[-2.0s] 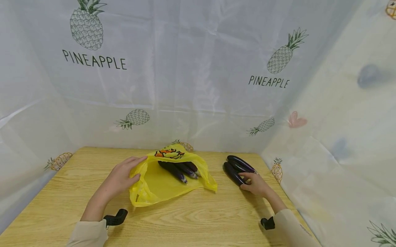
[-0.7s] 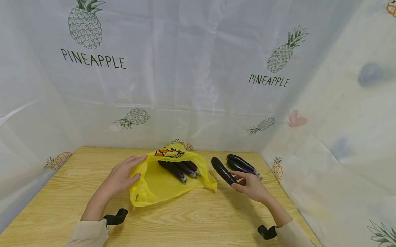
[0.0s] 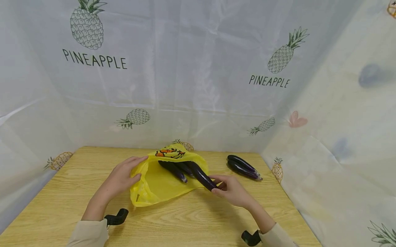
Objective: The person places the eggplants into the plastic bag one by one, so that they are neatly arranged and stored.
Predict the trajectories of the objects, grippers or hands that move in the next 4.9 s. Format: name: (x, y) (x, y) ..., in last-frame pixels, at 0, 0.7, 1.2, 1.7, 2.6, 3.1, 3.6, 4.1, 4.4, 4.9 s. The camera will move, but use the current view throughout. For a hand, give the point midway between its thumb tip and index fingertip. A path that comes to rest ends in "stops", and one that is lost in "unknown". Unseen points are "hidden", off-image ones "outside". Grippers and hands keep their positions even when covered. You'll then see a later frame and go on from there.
dark purple eggplant: (202, 176) (182, 176) (175, 174) (170, 173) (166, 172) stops
right hand: (210, 186) (187, 184) (180, 182) (175, 181) (172, 181) (170, 179) (178, 178) (215, 170) (236, 168) (250, 171)

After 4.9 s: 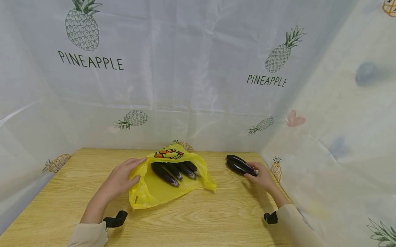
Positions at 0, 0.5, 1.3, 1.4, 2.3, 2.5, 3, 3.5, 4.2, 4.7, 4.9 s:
dark purple eggplant: (239, 168) (242, 170) (239, 171) (239, 171) (238, 170) (236, 170) (225, 168) (211, 173) (192, 177) (182, 177) (178, 176)
right hand: (249, 171) (252, 176) (248, 178) (247, 179) (246, 179) (245, 178) (234, 178) (222, 183) (203, 188) (192, 186) (187, 186)

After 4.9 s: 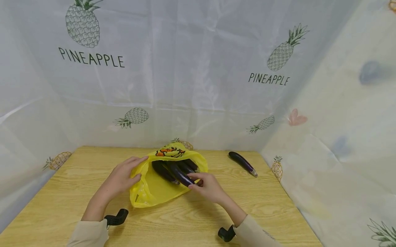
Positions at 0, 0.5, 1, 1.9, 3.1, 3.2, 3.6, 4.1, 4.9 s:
dark purple eggplant: (179, 175) (169, 174) (161, 177) (156, 176) stops
right hand: (188, 185) (175, 184) (167, 184) (162, 185) (186, 177) (193, 176) (222, 166) (247, 164) (250, 168)

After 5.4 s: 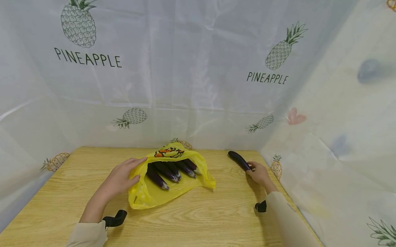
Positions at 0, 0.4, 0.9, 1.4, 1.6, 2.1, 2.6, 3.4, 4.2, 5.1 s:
dark purple eggplant: (240, 161) (240, 163) (236, 165) (226, 165) (220, 167) (204, 174) (184, 179) (162, 180) (152, 186) (149, 184)
right hand: (250, 168) (249, 170) (246, 174) (236, 175) (230, 178) (214, 185) (192, 189) (168, 189) (155, 195) (148, 191)

